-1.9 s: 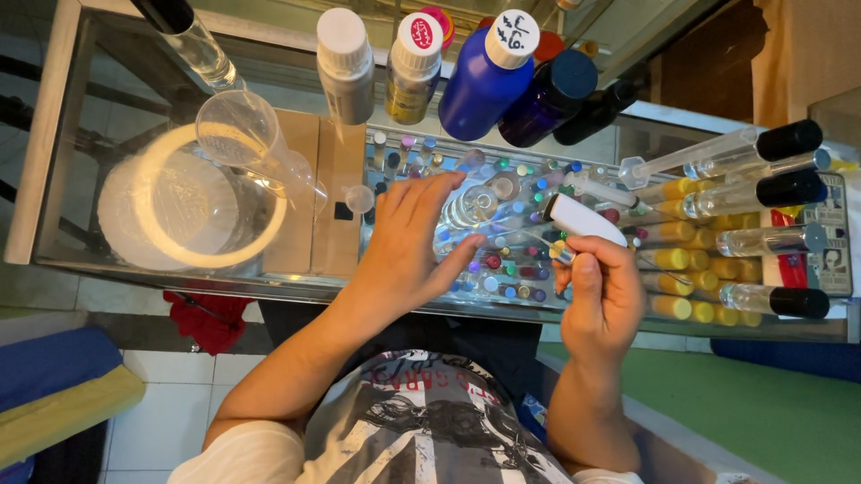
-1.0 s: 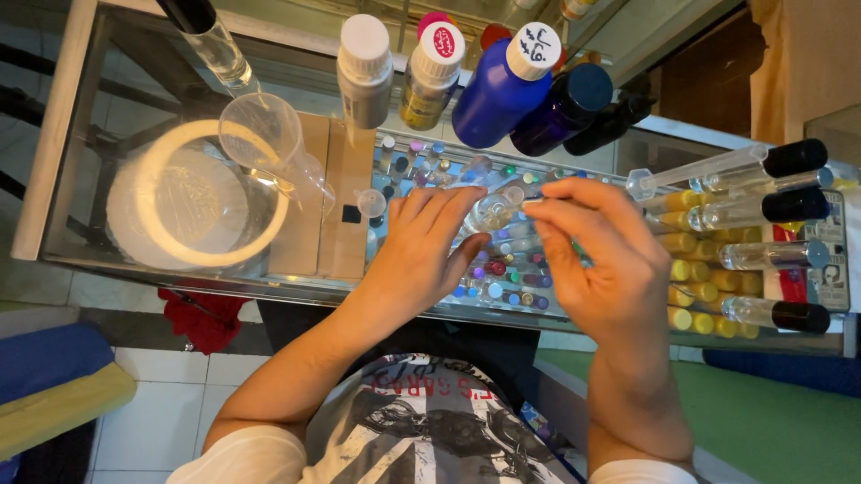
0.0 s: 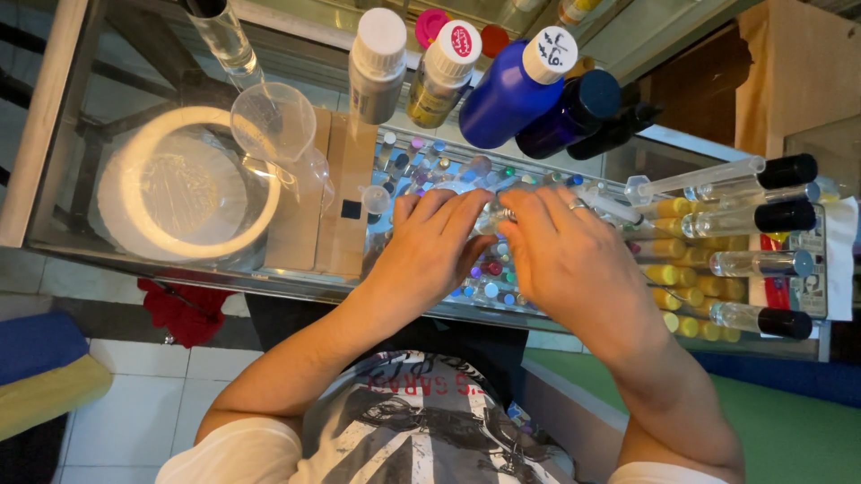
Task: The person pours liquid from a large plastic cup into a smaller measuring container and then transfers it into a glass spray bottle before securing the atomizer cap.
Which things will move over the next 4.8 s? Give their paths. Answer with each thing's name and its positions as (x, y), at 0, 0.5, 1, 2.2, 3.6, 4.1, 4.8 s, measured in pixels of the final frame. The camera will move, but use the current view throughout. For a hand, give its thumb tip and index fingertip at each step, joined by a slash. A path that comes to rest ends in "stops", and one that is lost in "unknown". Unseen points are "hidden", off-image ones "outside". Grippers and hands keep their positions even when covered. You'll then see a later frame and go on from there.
clear glass spray bottle: (486, 219) (481, 221) (491, 221) (486, 228) (493, 237) (484, 247) (520, 261)
atomizer pump with dip tube: (502, 215) (505, 214) (508, 213) (520, 227) hidden hidden hidden
silver bottle cap: hidden hidden (522, 194) (583, 250) (539, 239) (540, 249) (581, 257)
left hand: (491, 232)/(487, 199) (487, 230)/(486, 199) (492, 234)/(494, 192) (473, 230)/(493, 205) (473, 234)/(495, 210) (479, 254)/(487, 217) (517, 295)/(525, 231)
right hand: (506, 224)/(508, 205) (499, 220)/(485, 194) (530, 203)/(523, 180) (580, 263)/(611, 230) (527, 259)/(570, 240) (485, 268)/(579, 244) (532, 277)/(605, 260)

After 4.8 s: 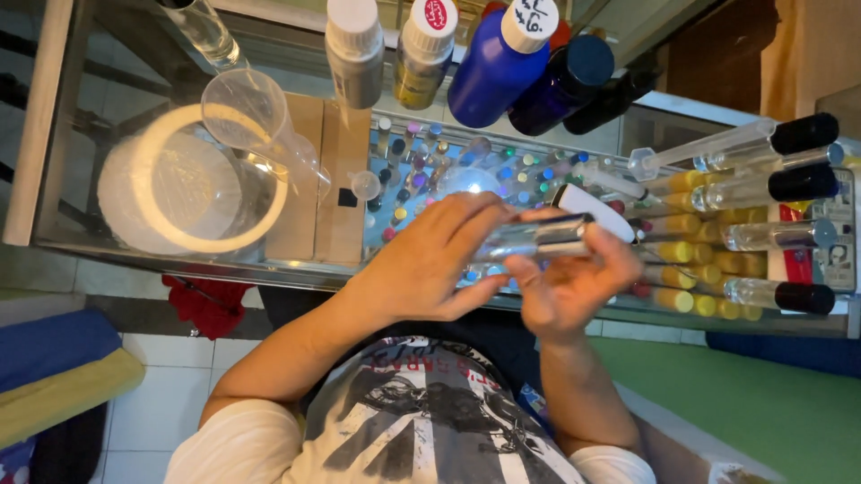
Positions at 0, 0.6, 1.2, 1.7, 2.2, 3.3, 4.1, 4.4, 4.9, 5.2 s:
clear glass spray bottle: (504, 242) (546, 247) (443, 273) (441, 309) (81, 154) (141, 14) (160, 30) stops
silver bottle cap: (564, 235) (617, 251) (485, 266) (479, 322) outside hidden hidden hidden hidden hidden
small clear plastic funnel: (365, 186) (365, 186) (365, 186) (365, 186) (365, 186) (365, 186) hidden hidden (338, 200) (317, 237)
left hand: (505, 277)/(510, 211) (390, 337)/(387, 353) (351, 352)/(362, 349) (450, 326)/(445, 271) (142, 178)/(64, 130) (186, 50)/(147, 9) (370, 187)/(360, 177) (344, 177)/(344, 165) (327, 210)/(337, 201) (297, 252)/(296, 234)
right hand: (518, 258)/(590, 237) (558, 258)/(647, 261) (453, 290)/(508, 261) (441, 349)/(488, 277) (485, 272)/(494, 249) (515, 260)/(492, 247) (509, 248)/(426, 164) (448, 222)/(371, 153) (429, 250)/(373, 131) (422, 267)/(367, 143)

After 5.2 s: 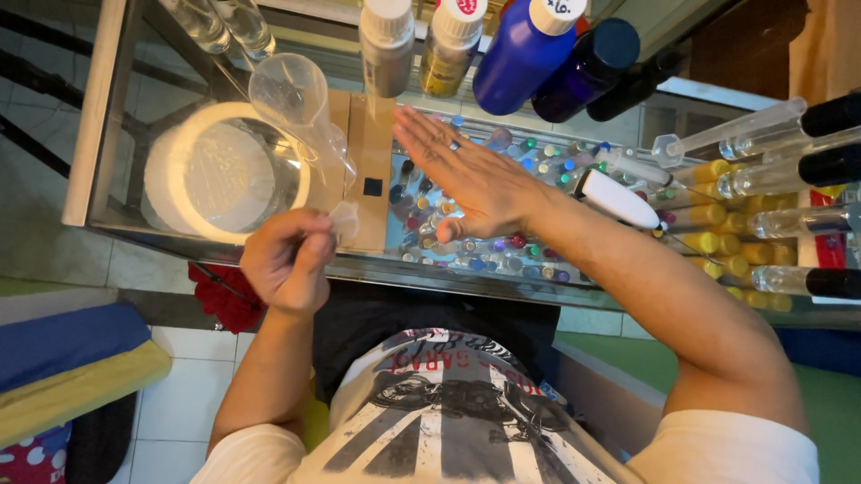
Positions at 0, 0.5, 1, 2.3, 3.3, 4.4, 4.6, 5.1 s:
small clear plastic funnel: (344, 221) (252, 321) (266, 288) (366, 110) stops
left hand: (327, 234)/(326, 217) (224, 355)/(227, 345) (253, 314)/(250, 296) (483, 218)/(490, 167) (525, 409)/(568, 374) (406, 334)/(397, 329) (444, 346)/(455, 348) (421, 370)/(461, 338)
right hand: (447, 249)/(393, 130) (391, 315)/(343, 215) (367, 351)/(343, 329) (528, 293)/(557, 313) (525, 300)/(544, 316) (533, 360)/(506, 359) (584, 313)/(566, 252) (447, 244)/(490, 147)

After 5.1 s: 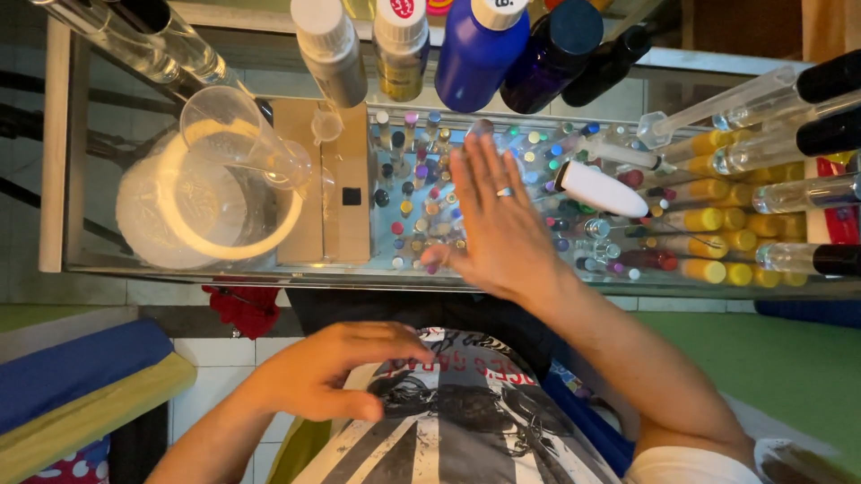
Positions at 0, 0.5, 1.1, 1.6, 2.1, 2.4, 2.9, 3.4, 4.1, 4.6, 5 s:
left hand: (377, 410)/(432, 360) (437, 250)/(413, 158) (495, 386)/(457, 370) (467, 334)/(433, 224) (450, 414)/(456, 338) (381, 398)/(391, 348) (420, 252)/(389, 166) (468, 315)/(458, 208) (457, 372)/(434, 238) (439, 272)/(383, 169) (435, 249)/(367, 152)
right hand: (419, 257)/(455, 151) (380, 439)/(342, 383) (550, 342)/(546, 321) (476, 270)/(495, 191) (335, 234)/(341, 150) (324, 264)/(314, 180) (448, 335)/(415, 350) (424, 304)/(446, 194) (435, 373)/(429, 237) (442, 286)/(457, 180) (466, 286)/(469, 176)

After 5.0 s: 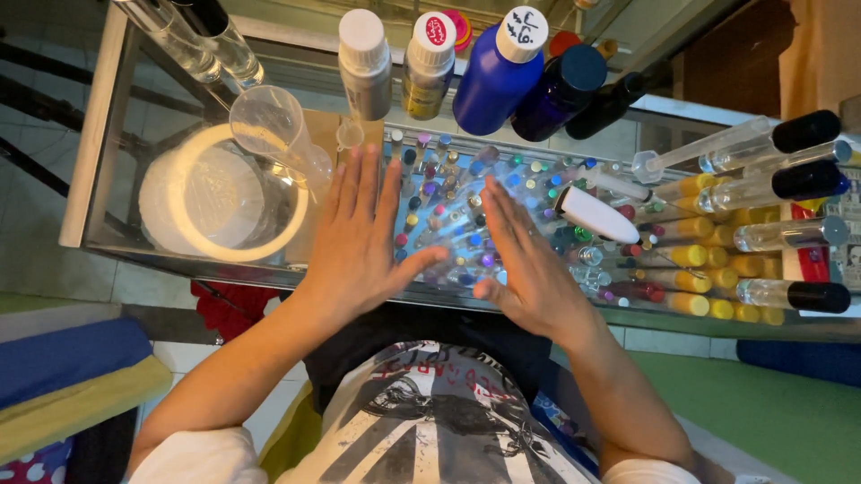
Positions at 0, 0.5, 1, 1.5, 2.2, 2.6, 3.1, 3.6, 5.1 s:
left hand: (447, 258)/(396, 162) (462, 435)/(468, 299) outside/(492, 363) (348, 357)/(322, 341) (376, 333)/(321, 333) (373, 329)/(318, 330) (371, 328)/(317, 331) (373, 325)/(318, 328) (375, 333)/(317, 334)
right hand: (478, 290)/(486, 192) (466, 445)/(453, 311) outside/(452, 363) (511, 373)/(527, 348) (495, 368)/(486, 374) (399, 242)/(379, 214) (364, 142)/(353, 153) (614, 155)/(611, 156) (723, 435)/(682, 456)

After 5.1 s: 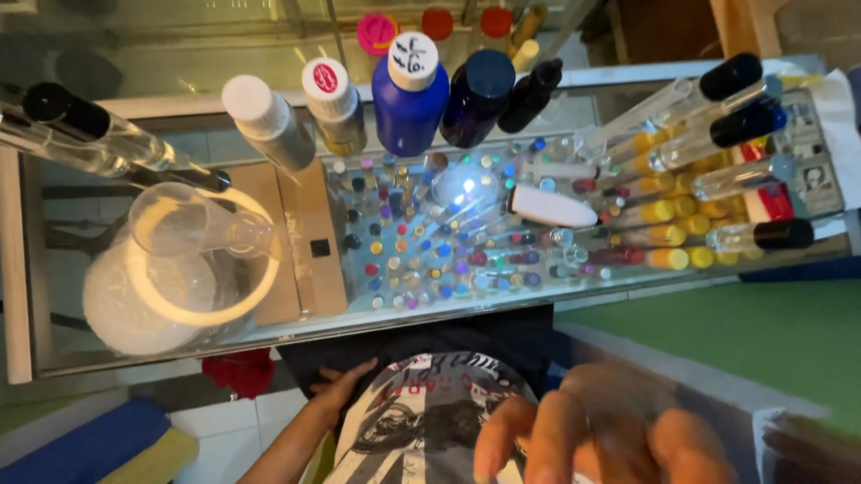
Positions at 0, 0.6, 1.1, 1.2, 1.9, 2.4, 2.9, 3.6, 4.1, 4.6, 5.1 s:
clear plastic measuring cylinder: (635, 116) (635, 116) (635, 116) (652, 111) (470, 271) (464, 270) (465, 271) (457, 274) stops
left hand: (375, 359)/(320, 372) (376, 353)/(322, 369) (378, 351)/(322, 368) (378, 351)/(323, 369) (407, 347)/(406, 342) (413, 347)/(417, 357) (387, 409)/(406, 362) (221, 216)/(92, 245) unknown
right hand: (708, 466)/outside (633, 455)/(598, 336) (636, 131)/(720, 78) (631, 124)/(675, 86) (459, 277)/(473, 246) (453, 280)/(460, 238) (451, 287)/(459, 247) (477, 286)/(482, 260) outside (791, 168)/(821, 131) (770, 151)/(819, 129)

